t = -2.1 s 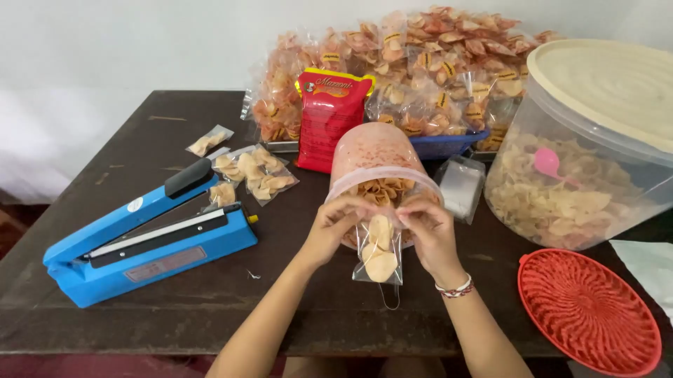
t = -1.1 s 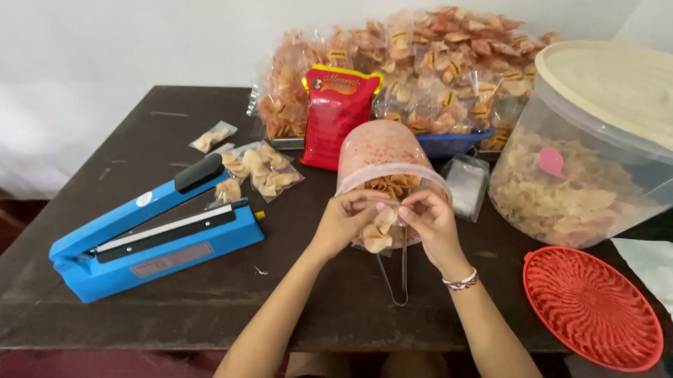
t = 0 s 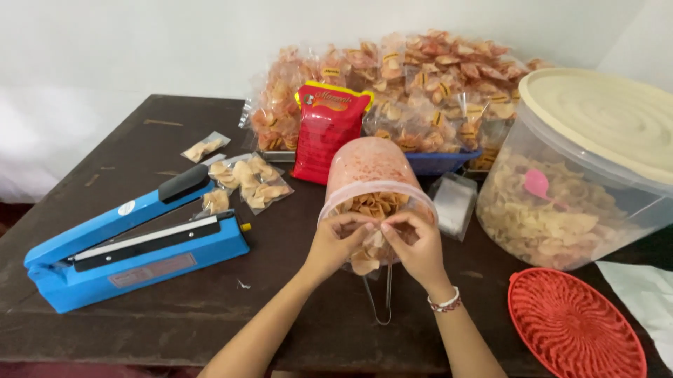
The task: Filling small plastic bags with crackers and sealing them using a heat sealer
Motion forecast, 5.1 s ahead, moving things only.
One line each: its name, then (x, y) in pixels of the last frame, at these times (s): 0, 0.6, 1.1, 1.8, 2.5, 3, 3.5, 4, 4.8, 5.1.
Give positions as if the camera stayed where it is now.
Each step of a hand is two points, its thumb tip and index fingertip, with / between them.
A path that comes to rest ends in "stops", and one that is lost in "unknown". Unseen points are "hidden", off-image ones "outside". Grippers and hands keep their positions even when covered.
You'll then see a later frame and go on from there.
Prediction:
small clear bag of crackers: (368, 250) (369, 252) (370, 249) (408, 265) (507, 294) (511, 301) (548, 305) (545, 300) (587, 303) (641, 283)
left hand: (375, 223)/(378, 214) (373, 223)/(373, 219) (371, 217)/(372, 211) (398, 229)/(403, 225) (520, 264)/(525, 259) (520, 271)/(523, 263) (558, 278)/(562, 270) (559, 276)/(564, 265) (606, 275)/(619, 266) (662, 244)/outside
right hand: (380, 224)/(382, 223) (382, 227)/(384, 224) (389, 224)/(392, 223) (425, 236)/(429, 236) (533, 271)/(534, 266) (526, 273)/(533, 274) (577, 288)/(584, 287) (581, 283)/(584, 282) (604, 282)/(608, 276) outside

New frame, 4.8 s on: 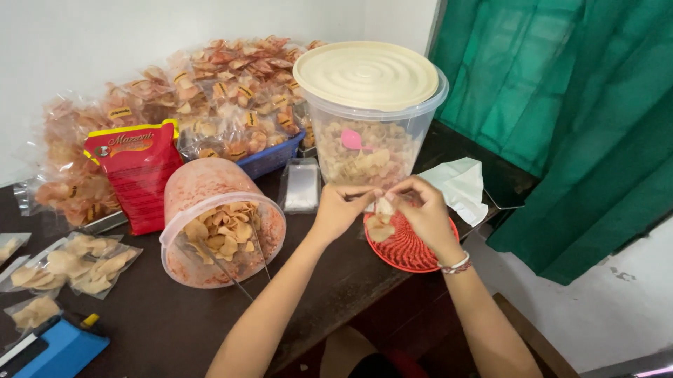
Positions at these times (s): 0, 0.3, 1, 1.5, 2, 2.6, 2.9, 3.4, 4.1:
small clear bag of crackers: (382, 217) (395, 188) (413, 161) (422, 169) (417, 181) (411, 198) (410, 200) (410, 198) (414, 202)
left hand: (380, 193)/(384, 183) (391, 157)/(392, 147) (412, 126)/(409, 118) (419, 134)/(416, 127) (419, 152)/(416, 141) (416, 169)/(413, 160) (412, 169)/(413, 162) (400, 173)/(406, 164) (423, 194)/(423, 175)
right hand: (387, 197)/(387, 192) (403, 161)/(406, 157) (430, 131)/(436, 126) (441, 140)/(449, 136) (433, 153)/(438, 150) (428, 170)/(432, 168) (429, 174)/(433, 171) stops

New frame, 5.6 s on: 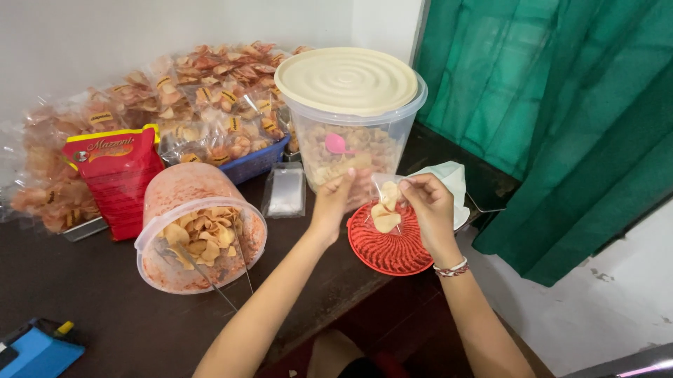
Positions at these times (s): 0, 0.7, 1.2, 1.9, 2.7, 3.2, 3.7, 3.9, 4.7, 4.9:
small clear bag of crackers: (386, 206) (378, 209) (321, 229) (192, 297) outside outside outside outside outside outside
blue heat sealer: (37, 353) (37, 353) (37, 353) (37, 353) (37, 353) (37, 353) (37, 353) (37, 353) outside outside
left hand: (355, 168)/(363, 170) (380, 194)/(379, 184) (321, 217)/(320, 203) (179, 289)/(177, 273) outside outside outside outside outside outside
right hand: (404, 183)/(405, 180) (393, 185)/(396, 182) (337, 203)/(340, 199) (195, 267)/(213, 251) outside outside outside outside stops

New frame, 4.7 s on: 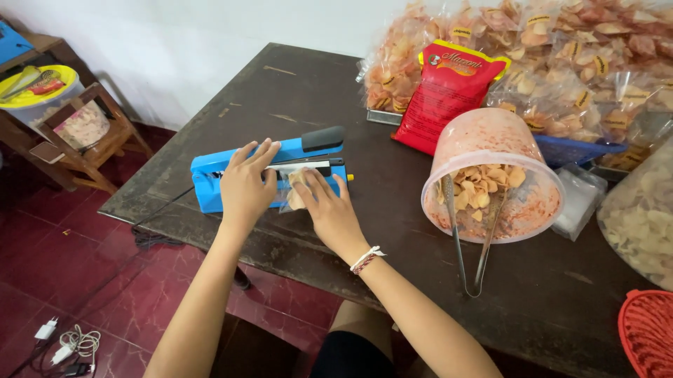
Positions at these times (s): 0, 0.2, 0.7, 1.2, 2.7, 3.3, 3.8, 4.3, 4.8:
small clear bag of crackers: (299, 190) (298, 189) (299, 188) (299, 188) (299, 188) (299, 188) (299, 188) (299, 188) (293, 176)
left hand: (265, 171)/(278, 146) (266, 172)/(279, 149) (265, 180)/(282, 154) (255, 185)/(282, 153) (282, 191)/(282, 151) (281, 189)/(282, 151) (289, 190)/(287, 153) (286, 190)/(289, 170) (284, 182)/(286, 170)
right hand: (315, 198)/(293, 183) (316, 198)/(293, 184) (332, 192)/(308, 170) (350, 171)/(327, 146) (353, 171)/(328, 145) (352, 170)/(328, 146) (353, 172)/(327, 146) (353, 171)/(327, 145) (369, 173)/(355, 132)

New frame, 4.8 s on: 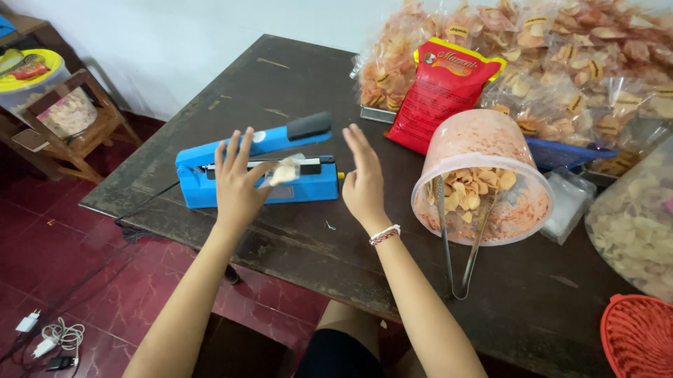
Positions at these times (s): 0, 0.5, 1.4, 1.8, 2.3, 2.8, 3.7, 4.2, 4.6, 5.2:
small clear bag of crackers: (282, 171) (278, 169) (293, 180) (311, 208) (317, 201) (316, 203) (359, 142) (350, 119) stops
left hand: (272, 177)/(274, 165) (271, 169)/(269, 163) (297, 184)/(254, 170) (317, 179)/(315, 175) (309, 174)/(310, 168) (302, 173)/(302, 166) (335, 207)/(346, 194) (344, 215)/(355, 203) (370, 187)/(386, 185) (435, 151)/(445, 144)
right hand: (359, 171)/(345, 128) (366, 176)/(363, 149) (330, 168)/(330, 165) (320, 180)/(320, 169) (332, 170)/(332, 168) (318, 194)/(322, 183) (356, 162)/(357, 142) (355, 161)/(360, 146) (391, 189)/(381, 181) (553, 252)/(547, 236)

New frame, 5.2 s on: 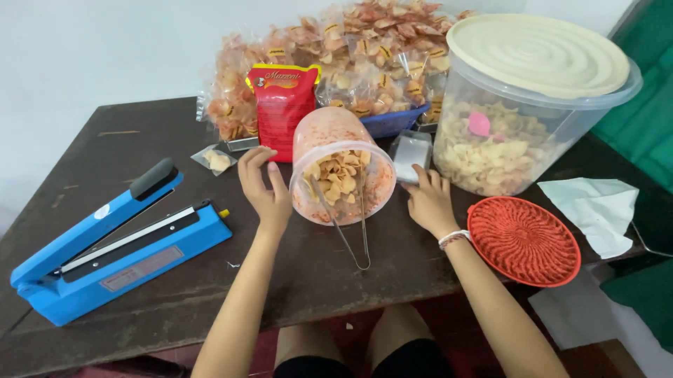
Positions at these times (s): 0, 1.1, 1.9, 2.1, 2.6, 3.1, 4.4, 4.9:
empty clear plastic bag: hidden hidden hidden (414, 166) (441, 167) (463, 168) (358, 184) (343, 199)
left hand: (268, 162)/(274, 154) (280, 183)/(283, 168) (277, 182)/(282, 171) (279, 184)/(284, 172) (329, 212)/(332, 196) (366, 228)/(371, 230) (344, 197)/(340, 189) (340, 201)/(339, 194)
right hand: (413, 199)/(405, 189) (409, 179)/(409, 177) (406, 182)/(407, 181) (418, 174)/(419, 173) (456, 168)/(452, 158) (459, 190)/(481, 178) (357, 200)/(361, 186) (346, 190)/(353, 189)

